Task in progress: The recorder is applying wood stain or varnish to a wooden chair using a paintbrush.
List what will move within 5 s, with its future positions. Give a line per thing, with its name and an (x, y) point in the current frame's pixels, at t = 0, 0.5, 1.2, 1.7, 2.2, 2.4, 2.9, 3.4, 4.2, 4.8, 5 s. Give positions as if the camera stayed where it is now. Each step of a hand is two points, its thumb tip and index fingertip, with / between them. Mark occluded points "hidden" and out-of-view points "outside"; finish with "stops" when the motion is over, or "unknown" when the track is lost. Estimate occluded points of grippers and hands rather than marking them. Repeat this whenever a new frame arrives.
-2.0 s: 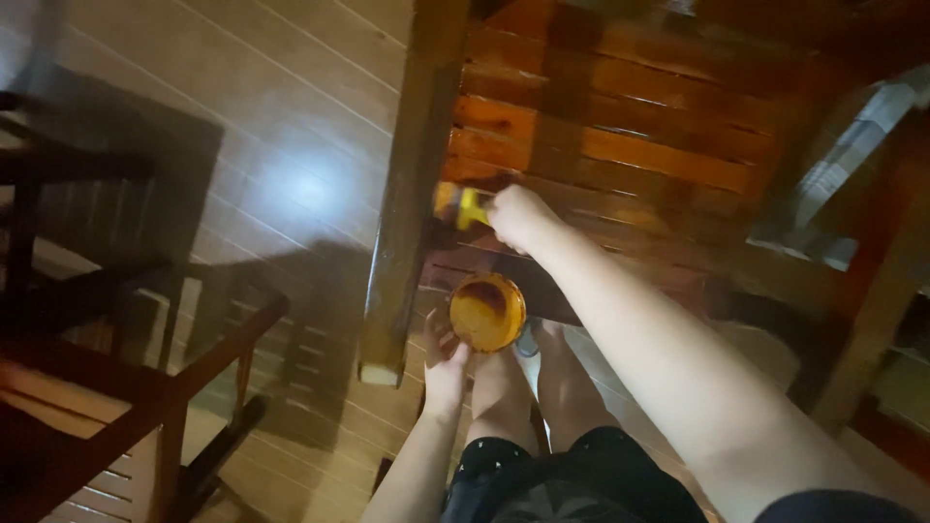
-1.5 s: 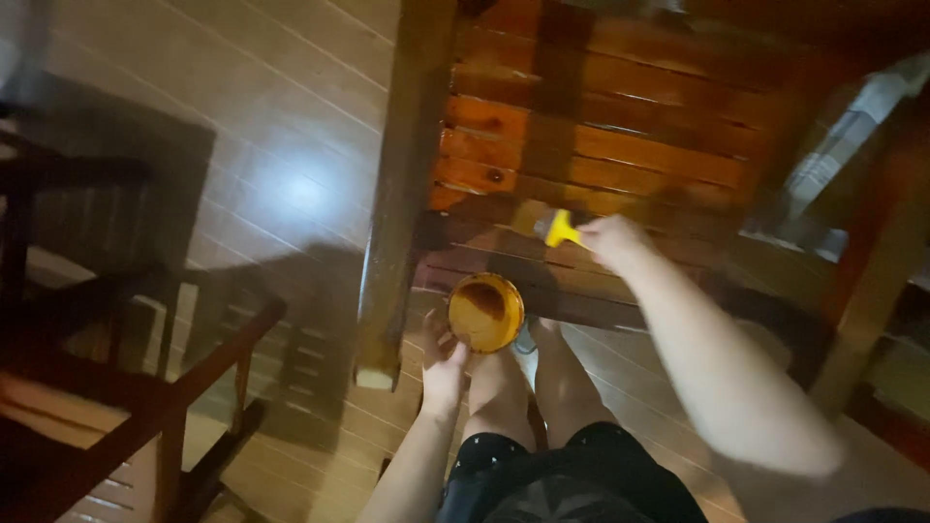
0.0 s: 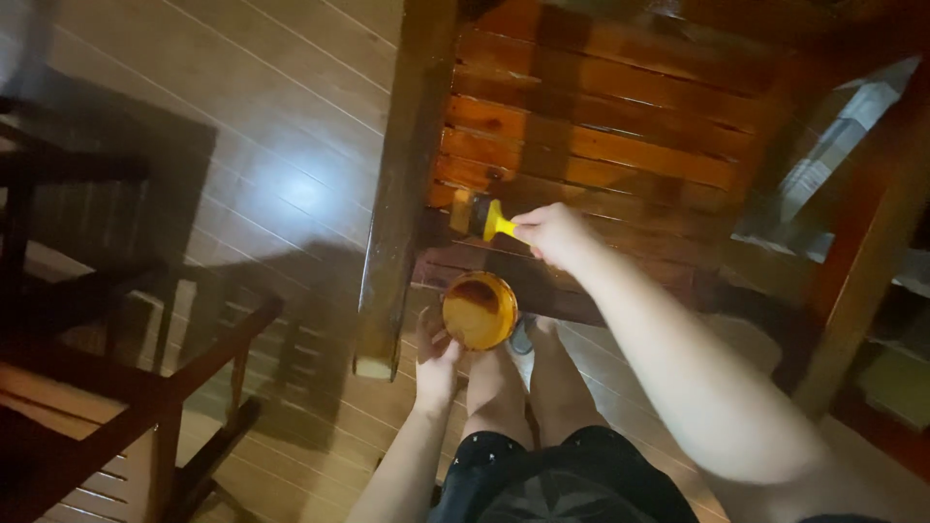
yellow-handled paintbrush: (493, 219) (493, 224) (471, 226) (569, 252) (506, 238) (558, 248) (680, 251) (652, 266) (554, 266) (663, 273) (727, 231)
left hand: (458, 337)/(427, 310) (458, 347)/(427, 318) (459, 348)/(425, 321) (458, 339)/(434, 318) (458, 339)/(427, 312) (460, 333)/(449, 315) (471, 322)/(450, 301) (467, 327)/(450, 314) (469, 328)/(453, 310) (469, 328)/(461, 312) (468, 324)/(462, 313)
right hand: (516, 232)/(511, 227) (506, 239)/(504, 235) (496, 236)/(495, 240) (587, 257)/(588, 261) (523, 251)/(523, 242) (571, 263)/(569, 261) (692, 241)/(694, 249) (633, 286)/(631, 293) (565, 290)/(564, 297) (676, 283)/(676, 284) (725, 256)/(727, 257)

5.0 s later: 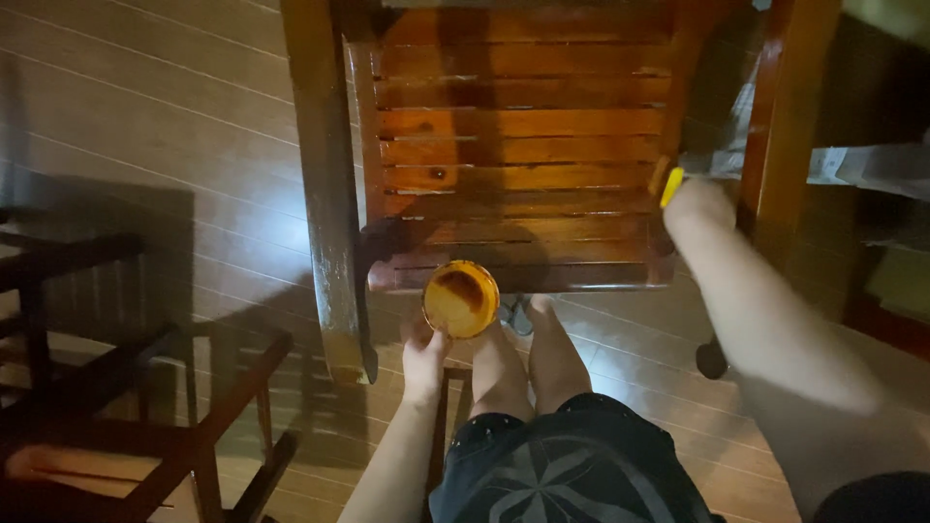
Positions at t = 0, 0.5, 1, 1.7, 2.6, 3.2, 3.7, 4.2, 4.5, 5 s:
yellow-handled paintbrush: (671, 185) (643, 229) (651, 251) (645, 260) (424, 263) (425, 271) (482, 298) (458, 309) stops
round orange cup of varnish: (461, 299) (462, 300) (478, 301) (473, 313) (446, 332) (444, 336) (451, 316) (454, 322) (455, 316) (460, 302)
left hand: (442, 325)/(437, 316) (443, 325)/(429, 311) (457, 327)/(445, 315) (453, 335)/(435, 317) (431, 356)/(402, 335) (428, 362)/(398, 343) (433, 343)/(420, 329) (447, 348)/(425, 324) (444, 340)/(430, 326) (445, 335)/(424, 310)
right hand: (674, 209)/(679, 210) (638, 200)/(645, 199) (646, 281)/(646, 285) (640, 272)/(638, 286) (442, 275)/(446, 277) (445, 276)/(448, 275) (506, 305)/(495, 299) (477, 329)/(485, 326) (477, 324)/(478, 318) (490, 327)/(481, 303)

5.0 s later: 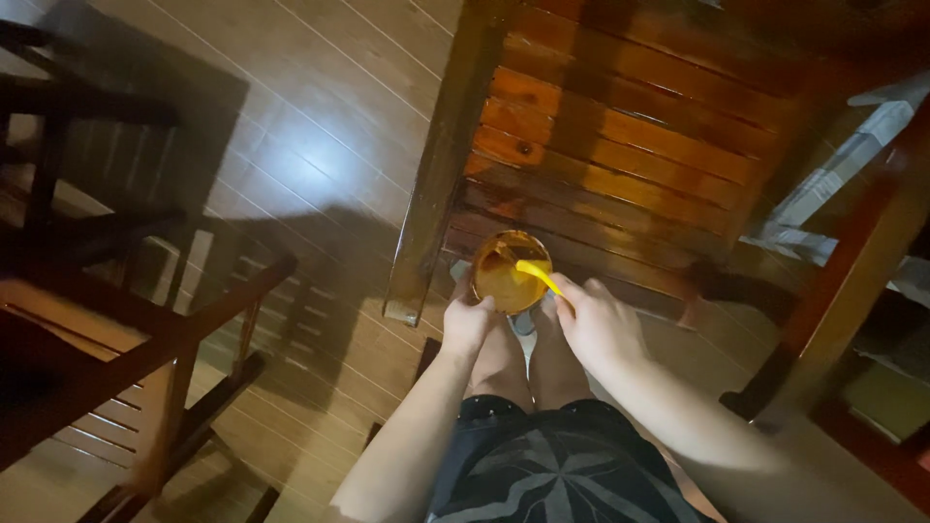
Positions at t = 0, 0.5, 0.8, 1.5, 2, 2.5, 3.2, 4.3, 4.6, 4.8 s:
yellow-handled paintbrush: (530, 269) (524, 279) (525, 278) (501, 237) (554, 256) (529, 243) (534, 224) (620, 290) (659, 328) (645, 301)
round orange cup of varnish: (511, 270) (494, 268) (490, 267) (474, 293) (478, 302) (477, 298) (485, 296) (497, 294) (508, 295) (518, 293)
left hand: (488, 297)/(471, 266) (473, 295)/(471, 306) (471, 297)/(476, 318) (457, 319)/(438, 289) (459, 326)/(442, 294) (458, 319)/(443, 289) (463, 317)/(448, 287) (473, 311)/(461, 288) (484, 305)/(471, 273) (493, 301)/(482, 267)
right hand: (558, 301)/(554, 276) (556, 304)/(549, 281) (559, 302)/(553, 282) (525, 250)/(521, 242) (567, 268)/(568, 261) (547, 261)/(546, 254) (548, 243)/(549, 235) (628, 309)/(626, 305) (655, 342)/(649, 344) (643, 325)/(640, 317)

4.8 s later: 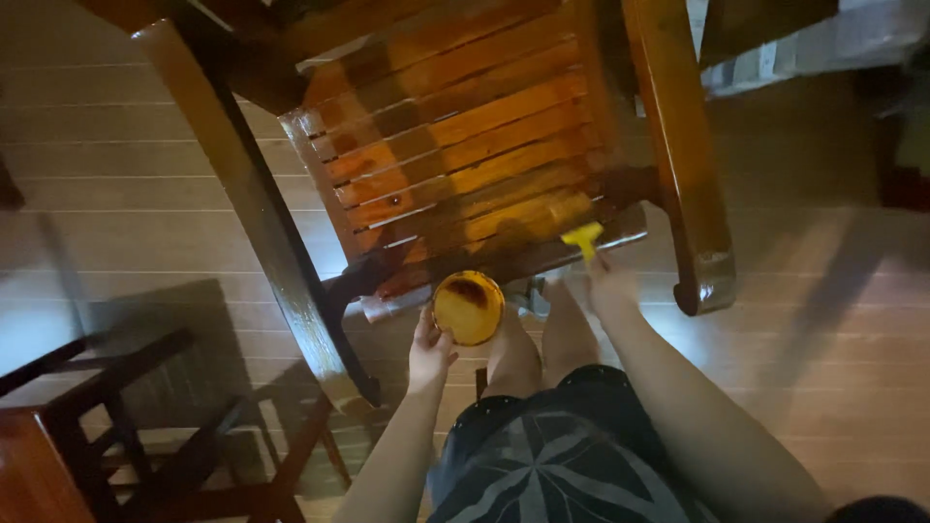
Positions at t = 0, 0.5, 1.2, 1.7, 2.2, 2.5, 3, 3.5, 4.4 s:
yellow-handled paintbrush: (583, 237) (606, 243) (592, 238) (601, 234) (643, 246) (581, 260) (509, 255) (395, 326) (355, 333)
round orange cup of varnish: (468, 308) (453, 305) (458, 311) (461, 313) (463, 312) (462, 318) (466, 338) (459, 378) (450, 424)
left hand: (447, 331)/(426, 308) (431, 330)/(415, 302) (439, 332)/(420, 303) (439, 335)/(420, 307) (441, 336)/(421, 309) (441, 342)/(423, 323) (459, 367)/(437, 349) (466, 412)/(442, 406) (457, 456)/(430, 449)
right hand: (593, 258)/(591, 252) (611, 263)/(602, 267) (591, 262)/(596, 255) (605, 258)/(600, 260) (632, 282)/(648, 263) (584, 293)/(590, 277) (538, 269)/(533, 258) (421, 325)/(419, 324) (368, 338)/(363, 340)

